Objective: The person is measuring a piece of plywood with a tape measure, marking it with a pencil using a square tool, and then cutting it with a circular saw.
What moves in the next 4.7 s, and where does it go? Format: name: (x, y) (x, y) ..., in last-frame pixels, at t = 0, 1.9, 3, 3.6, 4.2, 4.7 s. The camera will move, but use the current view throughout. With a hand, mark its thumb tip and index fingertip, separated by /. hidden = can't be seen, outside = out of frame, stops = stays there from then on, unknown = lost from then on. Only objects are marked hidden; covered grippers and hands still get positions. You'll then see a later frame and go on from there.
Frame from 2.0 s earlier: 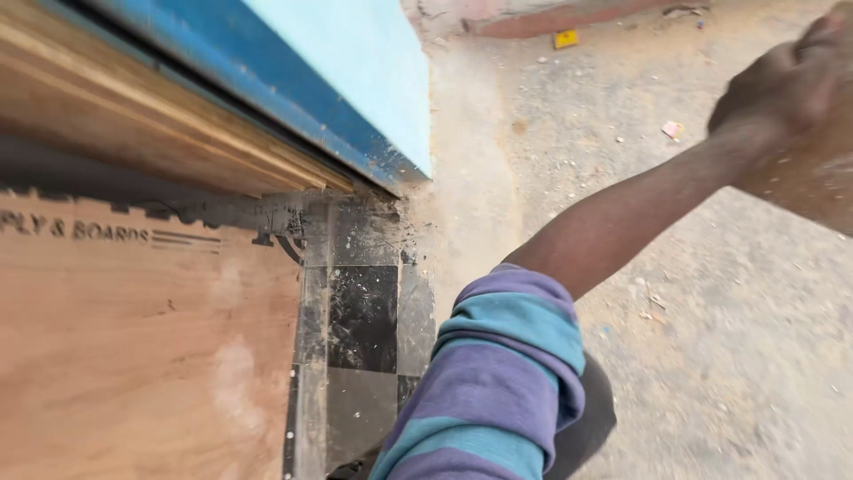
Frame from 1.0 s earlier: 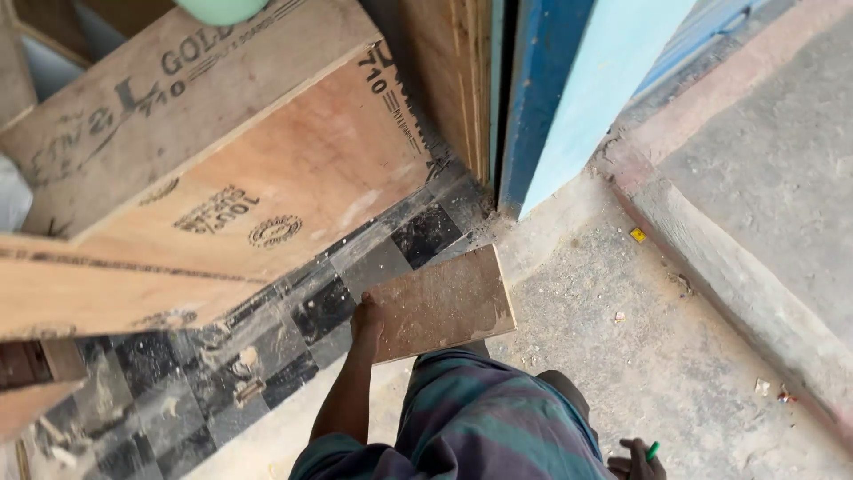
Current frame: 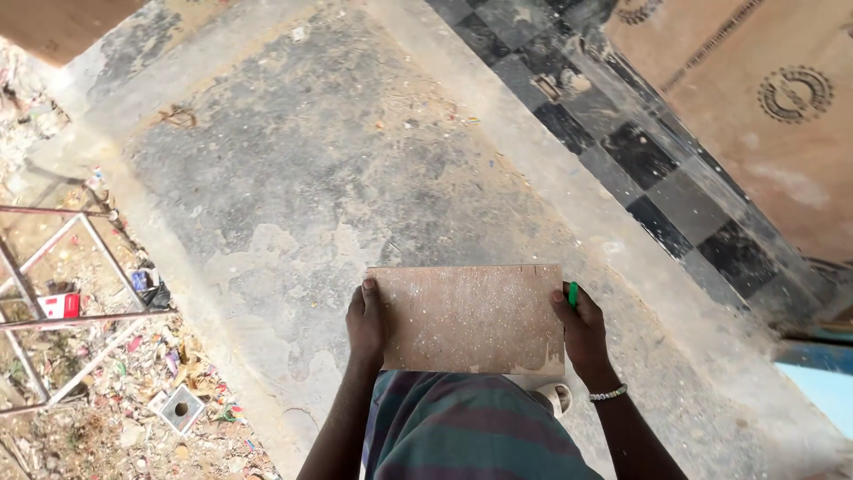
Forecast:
small rectangular plywood piece: (467, 317) outside outside outside outside outside
green pencil: (572, 293) hidden outside outside outside outside
left hand: (366, 278)/(374, 280) outside outside outside outside outside
right hand: (554, 292)/(554, 302) outside outside outside outside outside

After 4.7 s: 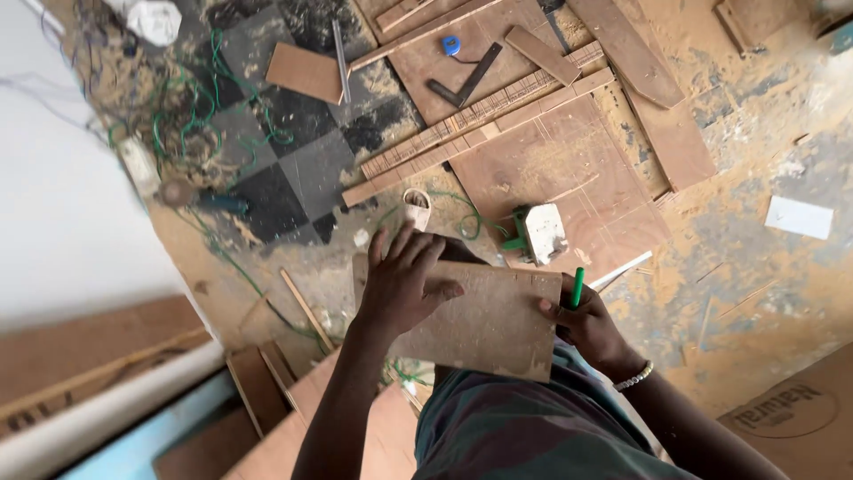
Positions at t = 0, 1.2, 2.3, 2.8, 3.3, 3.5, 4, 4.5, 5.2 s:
small rectangular plywood piece: (460, 317) (498, 122) (491, 120) stops
green pencil: (577, 288) (518, 154) (482, 153) (487, 155) (477, 155) (466, 150) (466, 149) (464, 149) (466, 157)
black metal try square: (476, 76) (470, 87) (503, 127) (498, 119) (504, 127) (501, 129) (503, 129) (500, 131) (506, 126)
left hand: (461, 280)/(435, 220) (449, 104)/(459, 93) (469, 131)/(477, 131) (465, 124)/(480, 118) (522, 100)/(517, 101) (521, 108)/(520, 109) (521, 120)/(523, 115) unknown
right hand: (540, 303)/(534, 298) (511, 152)/(507, 154) (479, 145)/(472, 146) (483, 140)/(486, 141) (477, 147)/(485, 147) (468, 146)/(482, 146) (468, 147)/(477, 148) (466, 146)/(472, 150) (467, 150)/(470, 153)

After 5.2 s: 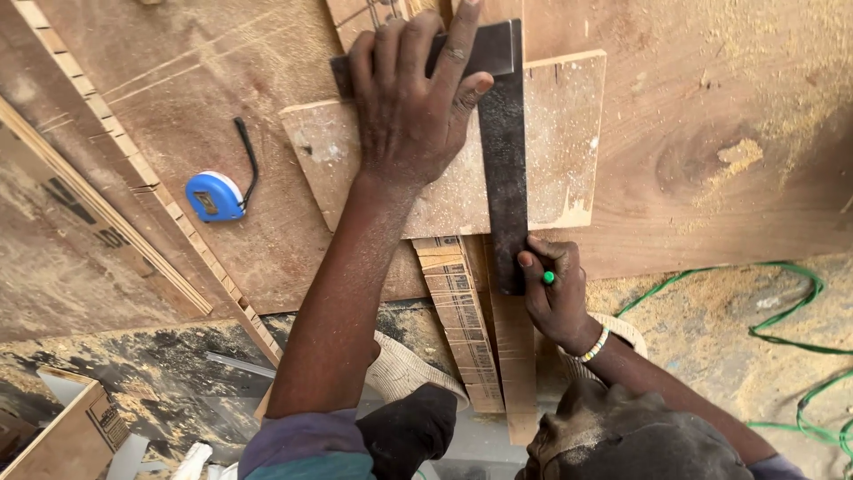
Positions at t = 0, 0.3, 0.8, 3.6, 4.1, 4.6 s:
green pencil: (548, 277) (553, 282) (550, 284) (603, 323) (563, 281) (560, 279)
black metal try square: (504, 140) (507, 138) (508, 144) (512, 150) (525, 149) (524, 150)
left hand: (493, 83)/(475, 5) (492, 81)/(484, 13) (491, 85)/(478, 25) (494, 84)/(481, 60) (507, 86)/(499, 19) (504, 80)/(501, 30)
right hand: (524, 258)/(535, 246) (525, 260)/(534, 249) (524, 260)/(535, 249) (562, 303)/(566, 299) (538, 266)/(539, 260) (534, 262)/(539, 262)

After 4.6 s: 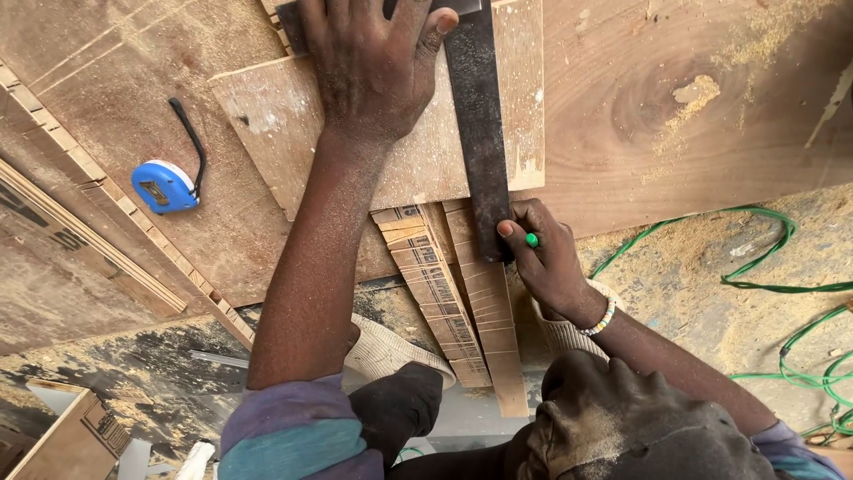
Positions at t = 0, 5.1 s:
black metal try square: (478, 104) (335, 234)
left hand: (444, 24)/outside (246, 207)/(146, 180)

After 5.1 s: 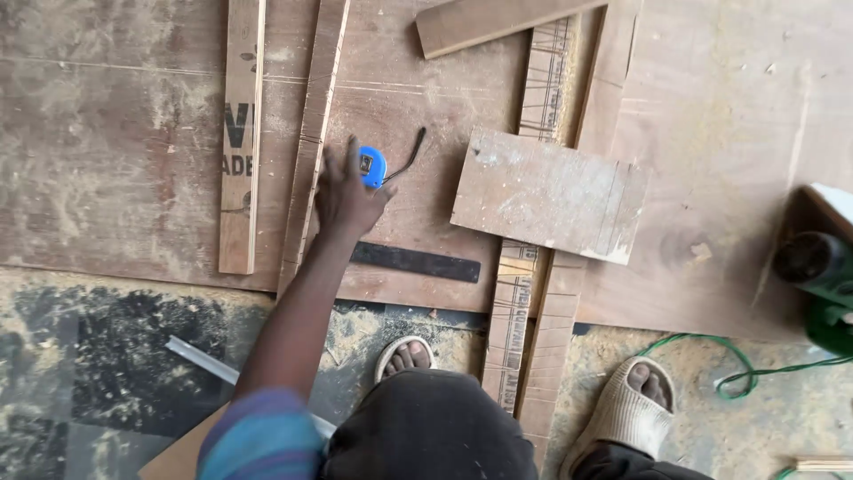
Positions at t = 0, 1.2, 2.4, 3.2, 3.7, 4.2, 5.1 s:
blue tape measure: (369, 167) (536, 217) (491, 112) (483, 127) (482, 128) (480, 126) hidden
left hand: (388, 190)/(345, 135) (549, 233)/(538, 207) (505, 115)/(507, 109) (495, 124)/(497, 126) (502, 126)/(500, 127) (500, 124)/(498, 125) (377, 305)/(343, 295)

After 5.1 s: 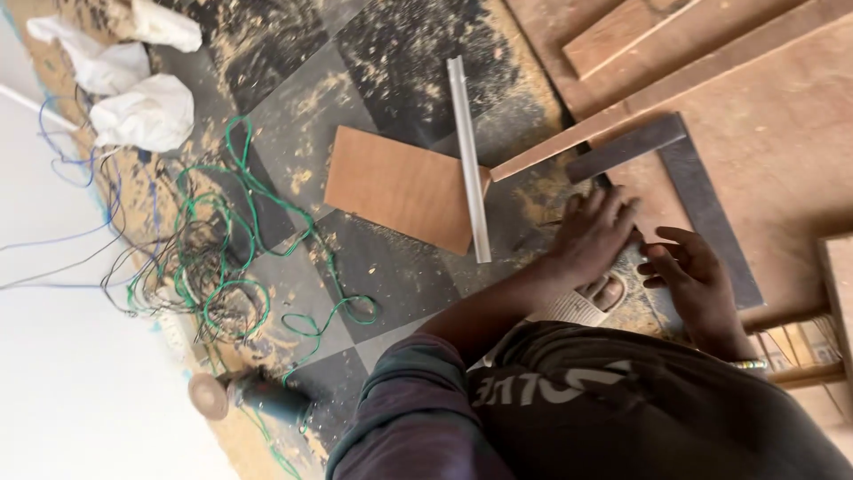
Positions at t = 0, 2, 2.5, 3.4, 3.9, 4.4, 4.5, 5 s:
aluminium channel strip: (468, 160) outside outside (836, 369) (836, 381) outside outside outside
right hand: (653, 252)/(656, 235) (836, 438)/outside (844, 441)/(850, 449) (813, 426)/(826, 430) (812, 422)/(835, 431) (791, 417)/(795, 420) (783, 416)/(785, 418) (800, 422)/(800, 420)

